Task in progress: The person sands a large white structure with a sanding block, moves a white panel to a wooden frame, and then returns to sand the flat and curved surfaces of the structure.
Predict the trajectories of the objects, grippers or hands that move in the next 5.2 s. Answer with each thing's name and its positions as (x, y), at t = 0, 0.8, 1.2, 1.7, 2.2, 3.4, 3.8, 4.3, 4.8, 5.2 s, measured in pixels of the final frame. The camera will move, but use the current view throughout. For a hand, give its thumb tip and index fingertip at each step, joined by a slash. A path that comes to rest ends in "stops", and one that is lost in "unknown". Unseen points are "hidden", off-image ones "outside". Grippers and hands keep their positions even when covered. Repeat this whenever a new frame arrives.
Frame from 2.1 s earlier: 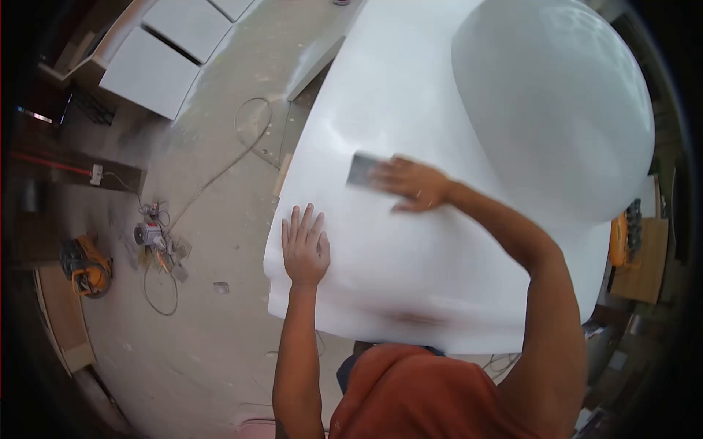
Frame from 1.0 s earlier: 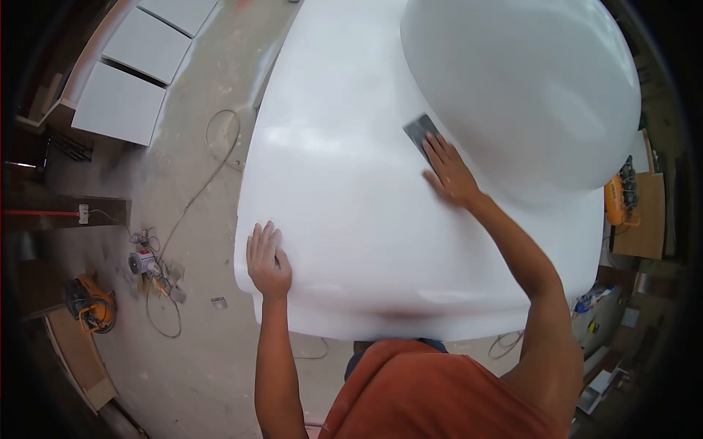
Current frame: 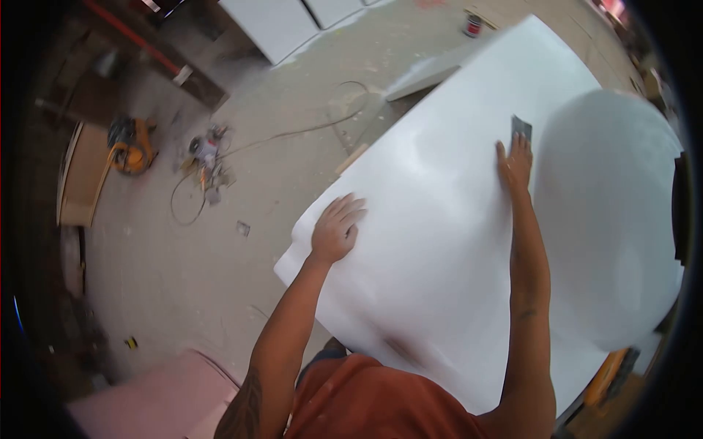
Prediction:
dark gray sanding block: (521, 132) (516, 139) (504, 275) (517, 161) (505, 275) (363, 195) stops
left hand: (348, 221)/(360, 210) (348, 229)/(358, 217) (353, 227)/(363, 217) (351, 228)/(361, 216) (352, 227)/(361, 215) (147, 293)/(147, 297) (222, 156)/(226, 153) (289, 84)/(290, 86) (310, 39)/(305, 42) outside
right hand: (500, 144)/(518, 133) (499, 156)/(513, 141) (491, 304)/(499, 282) (504, 185)/(515, 168) (488, 302)/(501, 283) (337, 222)/(354, 208) (368, 224)/(389, 222) (398, 208)/(412, 220) (453, 69)/(457, 74) (454, 71)/(446, 80)

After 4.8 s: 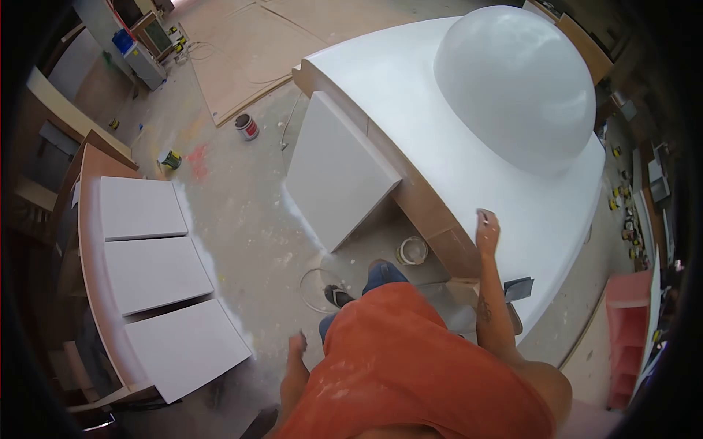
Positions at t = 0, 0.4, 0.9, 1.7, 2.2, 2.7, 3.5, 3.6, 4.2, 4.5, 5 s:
thick white rectangular panel: (335, 170) (335, 170) (335, 170) (335, 169) (324, 181) (305, 187) (299, 203) (299, 200) (282, 183) (263, 172) (243, 176)
left hand: (301, 328)/(304, 333) (258, 271)/(265, 273) (282, 276)/(286, 280) (313, 86)/(316, 95) (311, 95)/(315, 107) (274, 112)/(274, 125) (261, 127)/(264, 136) (261, 126)/(263, 134) (231, 117)/(230, 124) (193, 132)/(195, 139) (159, 228)/(167, 223)
right hand: (480, 214)/(479, 211) (393, 191)/(390, 200) (402, 179)/(394, 185) (393, 193)/(388, 200) (377, 207)/(372, 209) (368, 204)/(357, 201) (361, 212)/(346, 214) (363, 214)/(348, 217) (354, 181)/(344, 190) (324, 123)/(317, 134) (222, 90)/(229, 95)

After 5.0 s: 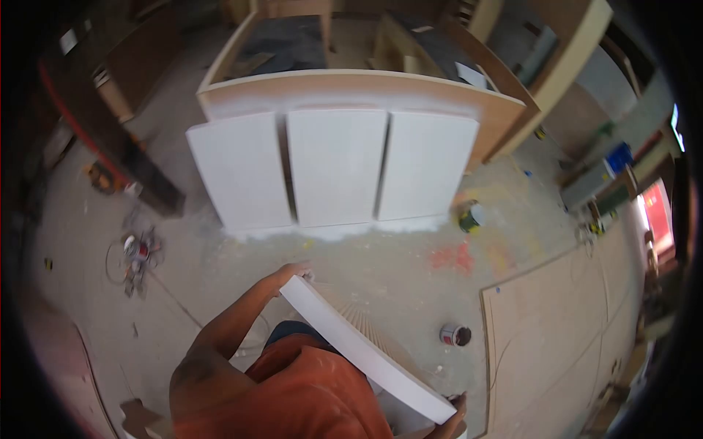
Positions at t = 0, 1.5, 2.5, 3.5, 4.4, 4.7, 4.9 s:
thick white rectangular panel: (362, 357) (135, 341) (72, 311) (50, 219) (73, 146) (80, 132) (85, 126)
left hand: (311, 265)/(309, 283) (127, 414)/(127, 409) (67, 360)/(66, 354) (32, 242)/(33, 241) (56, 150)/(56, 150) (66, 130)/(66, 130) (71, 122)/(71, 123)
right hand: (466, 392)/(451, 400) (95, 269)/(101, 274) (48, 263)/(51, 266) (50, 175)/(51, 178) (80, 116)/(79, 120) (86, 107)/(84, 110) (92, 102)/(90, 105)

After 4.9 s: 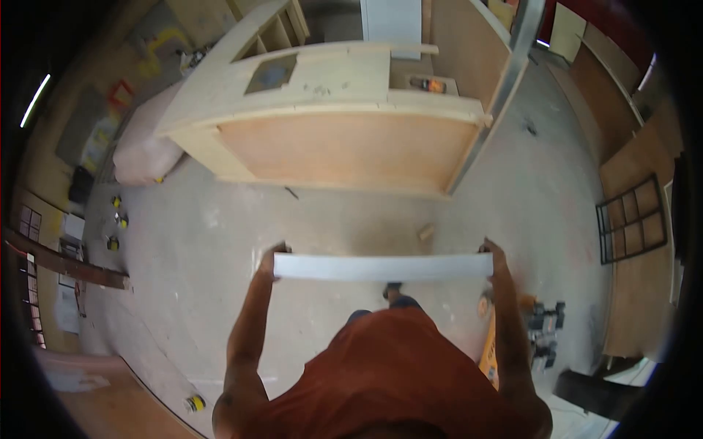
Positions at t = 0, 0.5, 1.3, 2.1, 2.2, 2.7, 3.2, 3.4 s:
thick white rectangular panel: (383, 267) (355, 210) (358, 178) stops
left hand: (282, 237)/(288, 247) (277, 176)/(280, 181) (290, 140)/(296, 141) (331, 230)/(333, 233) (326, 226)/(329, 229) (296, 257)/(289, 256) outside outside
right hand: (487, 233)/(483, 247) (434, 178)/(434, 186) (427, 142)/(423, 145) (378, 331)/(373, 331) (371, 335)/(365, 334) (299, 382)/(292, 378) outside outside

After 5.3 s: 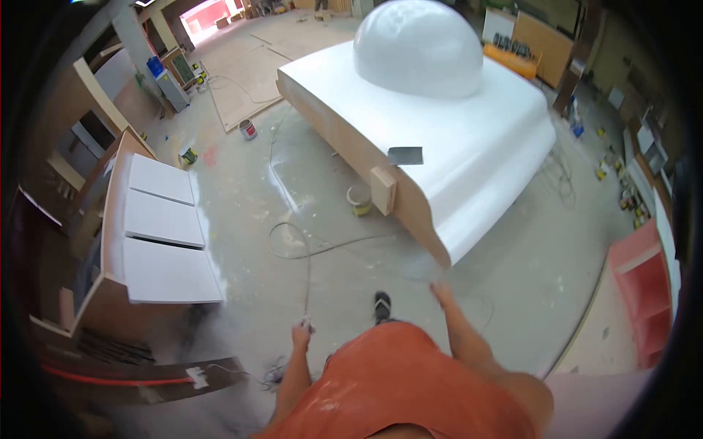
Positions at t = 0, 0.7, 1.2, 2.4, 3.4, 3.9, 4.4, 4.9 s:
dark gray sanding block: (405, 156) (380, 130) (368, 104) (406, 127) (352, 91) (415, 117) (424, 122) (359, 86)
left hand: (311, 321)/(313, 323) (257, 222)/(259, 225) (266, 93)/(270, 96) (321, 82)/(327, 77) (333, 84)/(340, 80) (333, 87)/(336, 81) (326, 81)/(329, 76) (317, 78)/(321, 73)
right hand: (431, 286)/(434, 283) (364, 135)/(377, 124) (349, 103)/(365, 98) (389, 117)/(403, 117) (338, 89)/(348, 85) (400, 106)/(412, 108) (409, 112)/(422, 113) (346, 86)/(356, 81)

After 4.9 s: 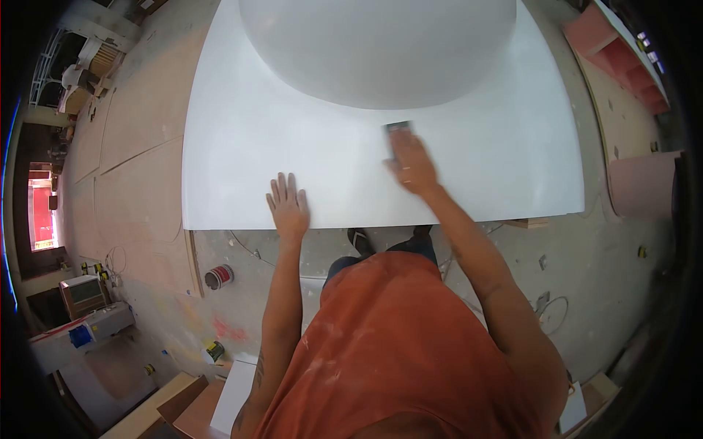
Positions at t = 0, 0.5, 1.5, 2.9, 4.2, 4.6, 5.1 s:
dark gray sanding block: (399, 135) (292, 190) (530, 196) (319, 119) (292, 115) (317, 151) (256, 108)
left hand: (301, 192)/(289, 174) (269, 194)/(256, 180) (274, 171)/(260, 158) (235, 193)/(219, 184) stops
right hand: (391, 160)/(397, 134) (296, 214)/(296, 186) (503, 186)/(521, 183) (339, 135)/(317, 125) (309, 136)/(291, 118) (326, 179)/(309, 152) (261, 135)/(255, 111)

